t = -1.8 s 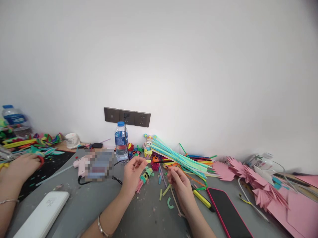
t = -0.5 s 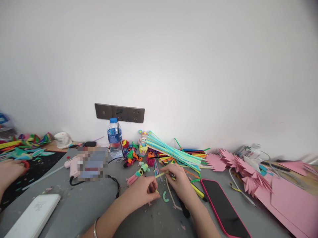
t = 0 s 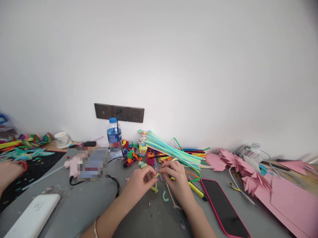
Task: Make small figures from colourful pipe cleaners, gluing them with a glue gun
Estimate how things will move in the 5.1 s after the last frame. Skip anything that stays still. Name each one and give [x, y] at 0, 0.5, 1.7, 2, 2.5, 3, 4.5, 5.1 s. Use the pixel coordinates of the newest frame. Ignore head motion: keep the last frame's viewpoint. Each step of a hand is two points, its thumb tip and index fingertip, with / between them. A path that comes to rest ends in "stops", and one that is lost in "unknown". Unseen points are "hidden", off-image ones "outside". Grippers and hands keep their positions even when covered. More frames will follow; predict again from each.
light yellow pipe cleaner: [166, 166] [176, 157] [172, 164] [173, 164] [172, 166] [175, 169] [173, 177] [175, 178]
short coiled yellow pipe cleaner piece: [154, 189] [155, 190] [160, 179] [159, 180] [157, 172] [153, 170] [152, 171] hidden
left hand: [156, 178]/[156, 179] [153, 191]/[160, 189] [163, 173]/[156, 177] [162, 174]/[157, 176] [159, 172]/[152, 172] [157, 171]/[153, 169] [157, 170]/[150, 170] [156, 171]/[156, 174]
right hand: [163, 170]/[158, 173] [177, 161]/[175, 156] [171, 162]/[170, 162] [172, 162]/[170, 162] [164, 167]/[161, 166] [164, 168]/[166, 170] [159, 173]/[159, 176] [159, 173]/[160, 176]

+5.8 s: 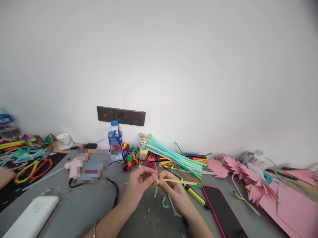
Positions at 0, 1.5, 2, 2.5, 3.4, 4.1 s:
light yellow pipe cleaner: [176, 181] [171, 173] [165, 178] [170, 175] [168, 179] [164, 178]
left hand: [156, 176]/[156, 174] [160, 182]/[157, 190] [163, 196]/[160, 203] [156, 182]/[157, 186] [152, 174]/[153, 179] [154, 171]/[154, 175]
right hand: [160, 180]/[159, 184] [163, 177]/[164, 179] [159, 185]/[161, 187] [160, 177]/[163, 180] [159, 174]/[164, 179] [157, 175]/[158, 178]

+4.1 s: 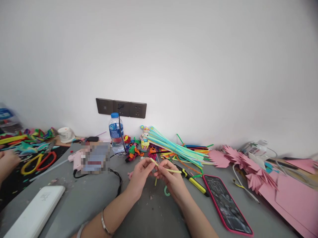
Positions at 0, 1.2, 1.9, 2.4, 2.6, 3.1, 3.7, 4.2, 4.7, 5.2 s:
left hand: [156, 162]/[156, 166] [156, 162]/[157, 168] [165, 182]/[164, 185] [165, 179]/[165, 182] [164, 174]/[165, 180] [163, 176]/[161, 182] [160, 170]/[156, 179] [160, 168]/[158, 171] [159, 166]/[157, 172] [157, 165]/[156, 171]
right hand: [159, 166]/[160, 168] [158, 169]/[160, 171] [164, 172]/[166, 176] [161, 170]/[163, 174] [162, 167]/[165, 170] [161, 167]/[163, 170] [160, 170]/[161, 169] [162, 168]/[162, 172] [161, 173]/[159, 175] [161, 170]/[159, 171]

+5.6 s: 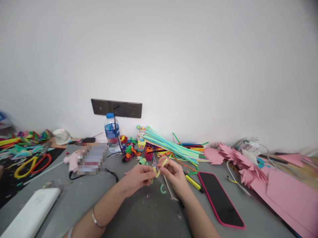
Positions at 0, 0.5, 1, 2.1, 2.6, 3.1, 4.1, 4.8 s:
left hand: [158, 173]/[152, 180] [160, 177]/[159, 183] [161, 175]/[158, 181] [158, 176]/[158, 183] [159, 172]/[155, 178] [158, 172]/[158, 181] [156, 172]/[153, 184] [155, 169]/[155, 176]
right hand: [160, 168]/[159, 169] [157, 169]/[157, 170] [154, 169]/[157, 170] [154, 171]/[156, 176] [157, 167]/[158, 172] [157, 167]/[159, 169] [156, 169]/[157, 173] [157, 167]/[157, 172]

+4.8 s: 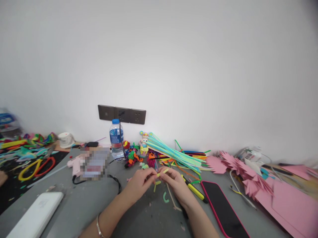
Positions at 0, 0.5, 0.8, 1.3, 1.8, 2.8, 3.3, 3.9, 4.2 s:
light yellow pipe cleaner: [161, 173] [157, 169] [156, 170] [153, 168] [155, 168] [156, 176] [157, 178] [153, 170] [153, 172]
left hand: [159, 176]/[159, 182] [157, 170]/[158, 174] [158, 172]/[156, 172] [156, 169]/[153, 170] [158, 171]/[155, 172] [159, 179]/[156, 184] [158, 179]/[155, 184] [154, 173]/[149, 177] [153, 174]/[150, 179]
right hand: [160, 173]/[160, 179] [161, 173]/[160, 176] [160, 175]/[160, 178] [159, 174]/[159, 179] [163, 172]/[161, 175] [158, 174]/[159, 177] [159, 173]/[159, 179] [160, 172]/[153, 168] [158, 174]/[152, 170]

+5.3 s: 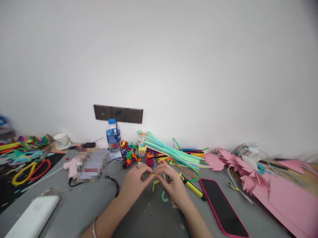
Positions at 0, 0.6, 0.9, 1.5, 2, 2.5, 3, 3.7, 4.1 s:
light yellow pipe cleaner: [152, 175] [150, 171] [150, 168] [150, 171] [153, 175] [154, 176] [153, 183] [144, 185] [144, 185]
short coiled yellow pipe cleaner piece: [156, 182] [156, 182] [155, 183] [158, 171] [156, 177] [156, 177] [155, 184] [150, 190] [150, 190]
left hand: [152, 175]/[152, 176] [151, 171]/[153, 171] [149, 168]/[153, 167] [153, 171]/[153, 168] [155, 173]/[155, 171] [156, 174]/[150, 173] [156, 175]/[150, 173] [135, 159]/[138, 159] [138, 161]/[141, 162]
right hand: [155, 174]/[155, 178] [158, 182]/[155, 184] [160, 182]/[157, 185] [157, 172]/[156, 172] [156, 174]/[156, 174] [156, 174]/[155, 172] [155, 179]/[155, 181] [169, 163]/[164, 165] [173, 163]/[169, 160]

